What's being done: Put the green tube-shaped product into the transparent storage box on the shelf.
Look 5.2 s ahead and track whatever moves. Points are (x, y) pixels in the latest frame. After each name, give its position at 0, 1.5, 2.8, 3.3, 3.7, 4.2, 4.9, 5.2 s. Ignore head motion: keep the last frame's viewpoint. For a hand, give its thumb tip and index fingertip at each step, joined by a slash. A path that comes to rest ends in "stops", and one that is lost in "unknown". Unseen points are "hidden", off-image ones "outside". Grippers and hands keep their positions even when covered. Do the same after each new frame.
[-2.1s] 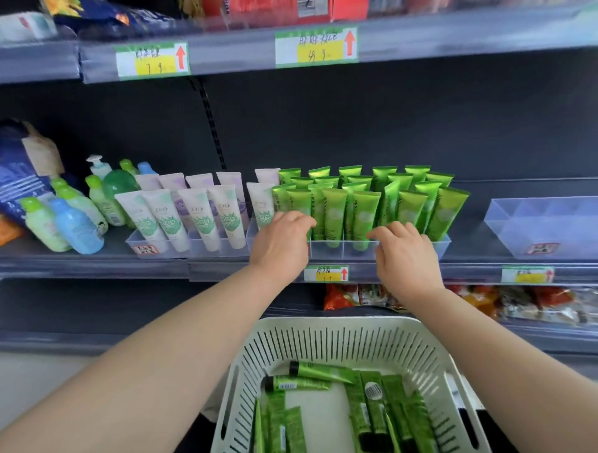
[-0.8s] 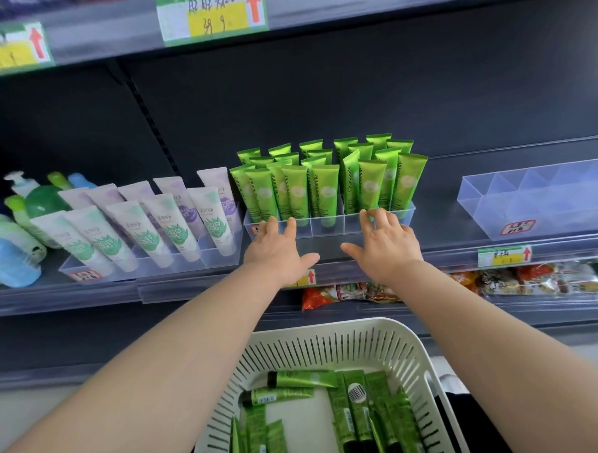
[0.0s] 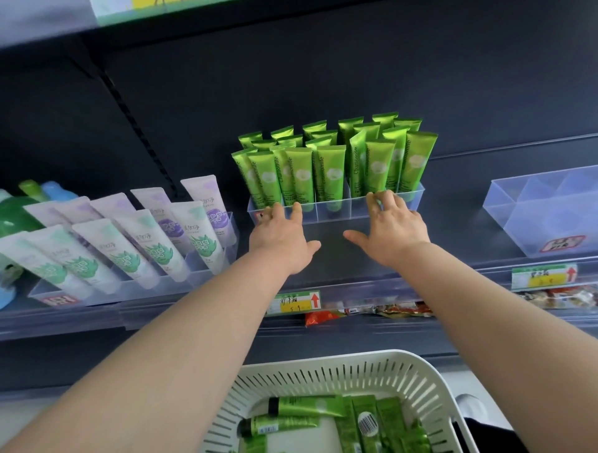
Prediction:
clear divided storage box: (551, 211) (549, 221) (532, 218) (532, 218) (523, 222) (399, 236) (344, 256) (344, 256)
left hand: (318, 237)/(295, 198) (376, 247)/(375, 207) (337, 229)/(320, 191) (359, 227)/(359, 188) (440, 262)/(430, 249) (321, 264)/(305, 260) (292, 337)/(301, 313) (302, 435)/(309, 421)
right hand: (345, 227)/(372, 191) (466, 252)/(466, 214) (362, 219)/(368, 188) (387, 217)/(397, 188) (488, 250)/(482, 231) (406, 269)/(391, 245) (365, 356)/(336, 327) (394, 442)/(371, 420)

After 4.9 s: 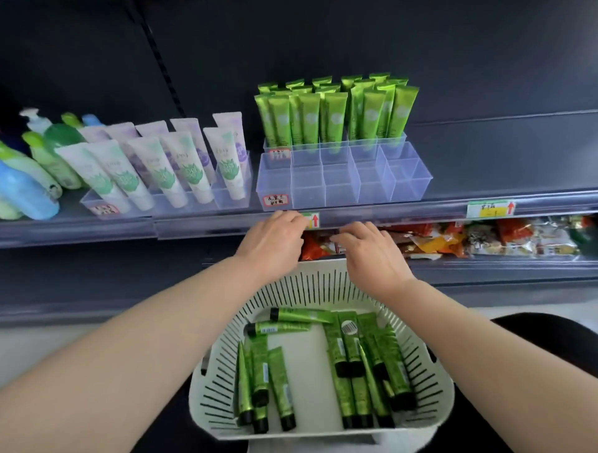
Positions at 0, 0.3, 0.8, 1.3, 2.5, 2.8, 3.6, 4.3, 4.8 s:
green tube with black cap: (345, 394) (345, 394) (345, 394) (311, 392) (329, 355) (328, 349) (401, 187) (429, 126) (409, 129)
green tube with black cap: (260, 369) (260, 369) (260, 369) (260, 369) (273, 376) (285, 356) (372, 171) (394, 130) (392, 138)
left hand: (299, 234)/(306, 221) (300, 316)/(306, 310) (277, 338)/(284, 328) (255, 337)/(266, 320) (279, 392)/(278, 356) (290, 355)/(288, 350) (360, 151)/(363, 135) (390, 110)/(398, 102) (380, 110)/(378, 96)
right hand: (352, 252)/(332, 234) (369, 326)/(353, 315) (349, 353)/(339, 342) (291, 369)/(304, 345) (317, 334)/(311, 330) (318, 325)/(311, 319) (413, 155)/(403, 147) (450, 86)/(441, 79) (426, 86)/(417, 81)

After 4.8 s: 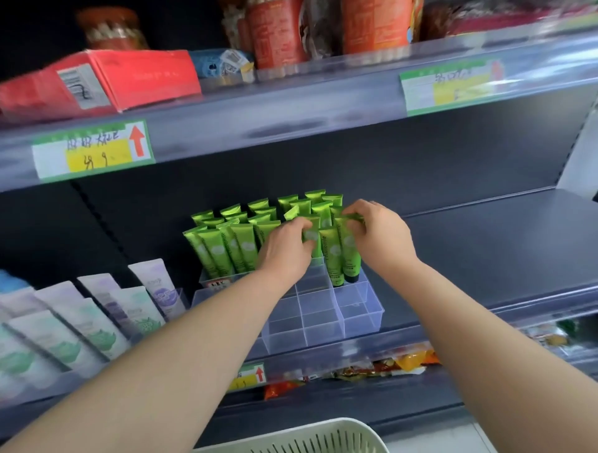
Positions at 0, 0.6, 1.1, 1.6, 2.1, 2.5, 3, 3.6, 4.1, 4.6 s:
green tube with black cap: (349, 249) (348, 261) (351, 275) stops
left hand: (313, 238)/(310, 221) (301, 258)/(306, 241) (267, 376)/(278, 351) outside outside outside outside outside outside outside
right hand: (352, 217)/(343, 210) (350, 235)/(340, 222) (327, 359)/(315, 342) outside outside outside outside outside outside outside

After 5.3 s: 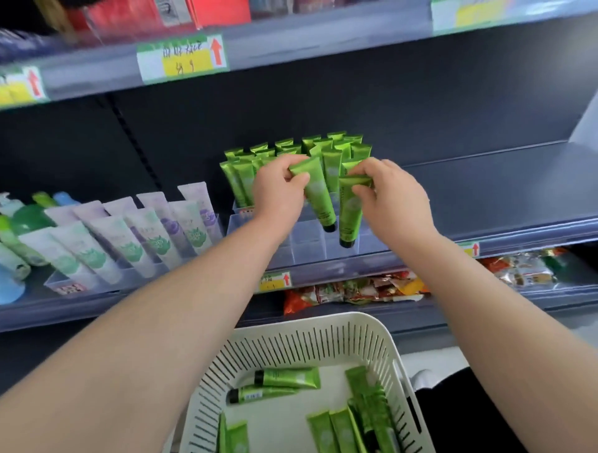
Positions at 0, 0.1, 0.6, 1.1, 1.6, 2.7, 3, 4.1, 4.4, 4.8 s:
green tube with round sticker: (350, 211) (356, 197) (361, 189) (340, 187) (340, 196) (340, 203) stops
green tube with black cap: (317, 193) (323, 177) (324, 190) stops
green tube with black cap: (322, 433) (322, 433) (322, 433) (322, 433) (322, 433) (322, 433) (322, 433) outside (320, 448) (277, 377)
green tube with black cap: (344, 432) (344, 432) (344, 432) (344, 432) (344, 432) (344, 432) (344, 432) (346, 433) (336, 415) (315, 360)
left hand: (302, 176)/(309, 158) (310, 163)/(319, 146) (318, 171)/(328, 161) (290, 191)/(294, 167) (288, 196)/(296, 171) (265, 433)/(278, 412) (271, 437)/(281, 420) (327, 427)/(323, 402) (318, 417)/(316, 412) (268, 346)/(273, 349)
right hand: (360, 183)/(350, 172) (365, 170)/(356, 162) (370, 162)/(363, 154) (348, 163)/(339, 151) (347, 173)/(336, 161) (350, 420)/(332, 394) (346, 421)/(333, 400) (355, 396)/(340, 390) (341, 384)/(330, 380) (321, 331)/(310, 323)

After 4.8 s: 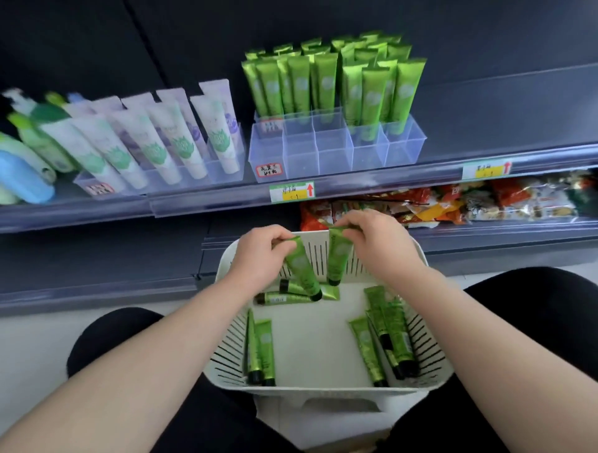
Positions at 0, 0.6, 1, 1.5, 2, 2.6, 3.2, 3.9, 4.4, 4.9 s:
green tube with black cap: (303, 268) (306, 93) (321, 95) (319, 101) stops
green tube with black cap: (338, 256) (359, 101) (361, 82) (346, 70) (331, 105) (336, 114) stops
green tube with black cap: (385, 344) (385, 344) (385, 344) (385, 344) (385, 344) (385, 344) (385, 344) (385, 344) (313, 348) (313, 351)
green tube with black cap: (378, 313) (378, 313) (378, 313) (378, 313) (378, 313) (378, 313) (380, 315) (350, 325) (346, 333) (345, 363)
left hand: (292, 243)/(299, 244) (279, 53)/(288, 49) (311, 53)/(319, 55) (300, 70)/(304, 57) (291, 108)/(305, 103) (291, 131)/(311, 126) (305, 295)/(320, 290) (289, 319)/(303, 315) (292, 329)/(295, 310) (295, 331)/(298, 314)
right hand: (347, 228)/(336, 222) (380, 58)/(360, 54) (377, 43)/(360, 40) (360, 30)/(346, 25) (344, 76)/(327, 71) (354, 115)/(339, 107) (379, 305)/(371, 286) (362, 318)/(348, 301) (340, 310)/(341, 284) (334, 309)/(330, 307)

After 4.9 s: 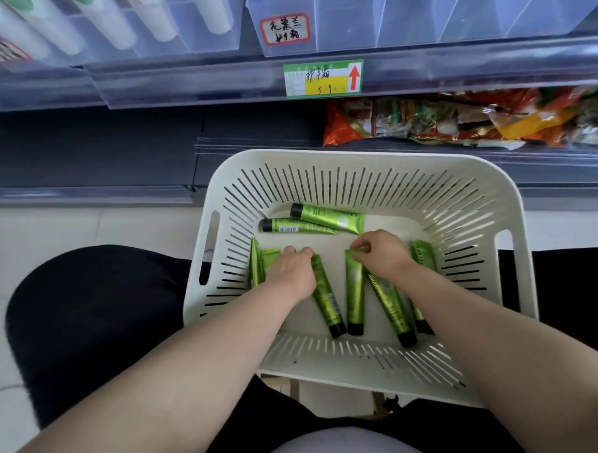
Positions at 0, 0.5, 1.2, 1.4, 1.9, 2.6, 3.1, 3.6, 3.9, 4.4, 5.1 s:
green tube with black cap: (326, 296) (338, 303) (335, 303) (347, 304) (338, 244) outside outside outside stops
green tube with black cap: (355, 291) (363, 298) (375, 300) (376, 301) (381, 243) outside outside outside outside outside outside
left hand: (308, 271)/(312, 249) (336, 256)/(321, 259) (310, 262)/(309, 260) (320, 271)/(318, 270) (333, 205)/(340, 199) outside outside outside outside outside (319, 200)/(333, 194)
right hand: (357, 250)/(353, 246) (354, 260)/(354, 257) (376, 263)/(366, 262) (375, 265)/(363, 263) (391, 215)/(372, 208) outside outside outside outside outside (392, 218)/(378, 207)

